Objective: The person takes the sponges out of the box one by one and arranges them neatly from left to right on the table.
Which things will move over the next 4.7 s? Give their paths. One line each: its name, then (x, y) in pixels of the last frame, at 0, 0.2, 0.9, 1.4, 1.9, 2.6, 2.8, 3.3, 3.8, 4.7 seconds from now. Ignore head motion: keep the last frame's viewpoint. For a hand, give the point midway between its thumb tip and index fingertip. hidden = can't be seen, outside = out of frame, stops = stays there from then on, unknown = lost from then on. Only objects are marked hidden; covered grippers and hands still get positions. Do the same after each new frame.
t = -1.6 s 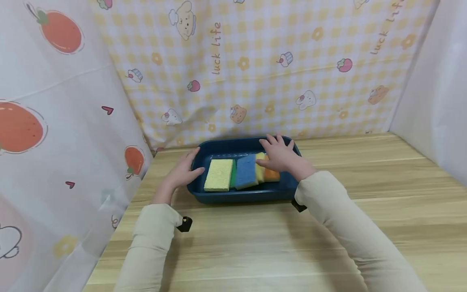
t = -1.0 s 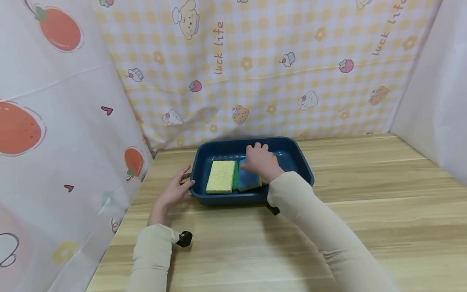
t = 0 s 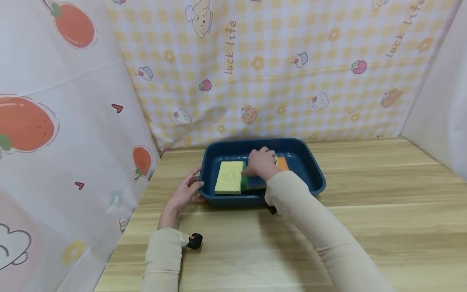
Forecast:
blue sponge: (256, 178) (254, 176) (240, 203) (235, 233) (232, 245) stops
right hand: (245, 165) (242, 165) (225, 194) (219, 223) (217, 234) (216, 234) (216, 234) (217, 184) (220, 161) (218, 164)

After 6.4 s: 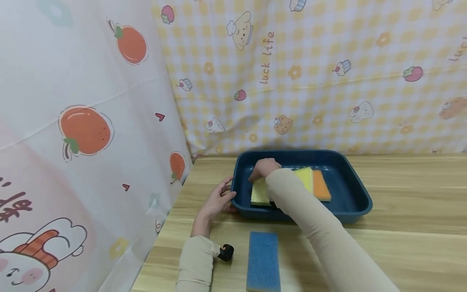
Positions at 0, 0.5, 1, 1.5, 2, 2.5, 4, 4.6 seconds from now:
pale yellow textured sponge: (264, 189) (267, 182) (278, 192) (290, 216) (306, 249) (305, 266) stops
right hand: (253, 176) (254, 169) (264, 183) (276, 202) (290, 229) (288, 245) stops

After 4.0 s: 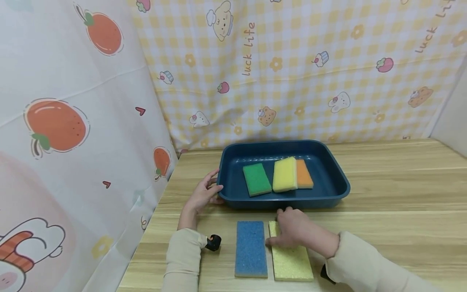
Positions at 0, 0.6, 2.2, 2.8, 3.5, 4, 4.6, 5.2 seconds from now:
bright yellow smooth sponge: (285, 174) (285, 174) hidden (283, 176) (295, 170) (311, 181) (329, 210) (334, 243)

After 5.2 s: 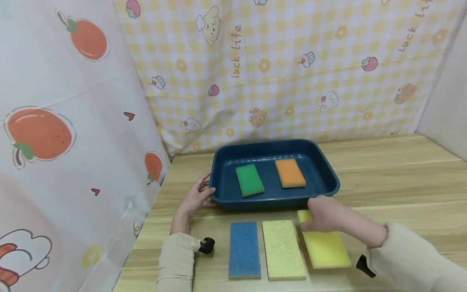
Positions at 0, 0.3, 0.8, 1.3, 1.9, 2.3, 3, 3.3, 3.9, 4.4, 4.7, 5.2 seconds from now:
orange sponge: (290, 173) (290, 173) (290, 173) (290, 173) (290, 173) (290, 173) (286, 173) (285, 172) (286, 171) (300, 168) (317, 172) (348, 199)
right hand: (306, 225) (303, 231) (304, 237) (304, 224) (289, 163) (282, 152) (276, 158) (277, 164) (279, 164) (289, 158) (300, 161) (322, 186)

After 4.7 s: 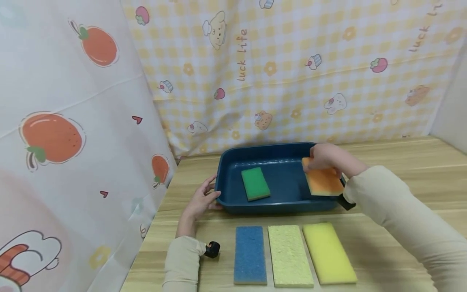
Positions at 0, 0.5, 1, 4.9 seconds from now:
orange sponge: (322, 177) (351, 204) (369, 239) (367, 251)
green sponge: (255, 183) (255, 183) (255, 183) (285, 168)
right hand: (306, 164) (329, 190) (345, 220) (274, 156)

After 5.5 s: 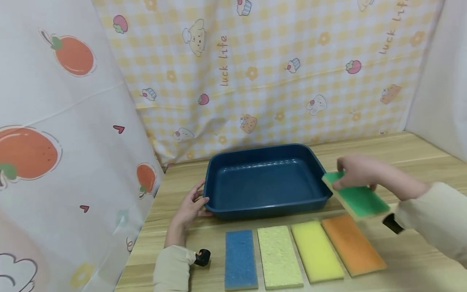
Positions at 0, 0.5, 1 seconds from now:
green sponge: (355, 195) (388, 235) hidden
right hand: (333, 181) (365, 215) unknown

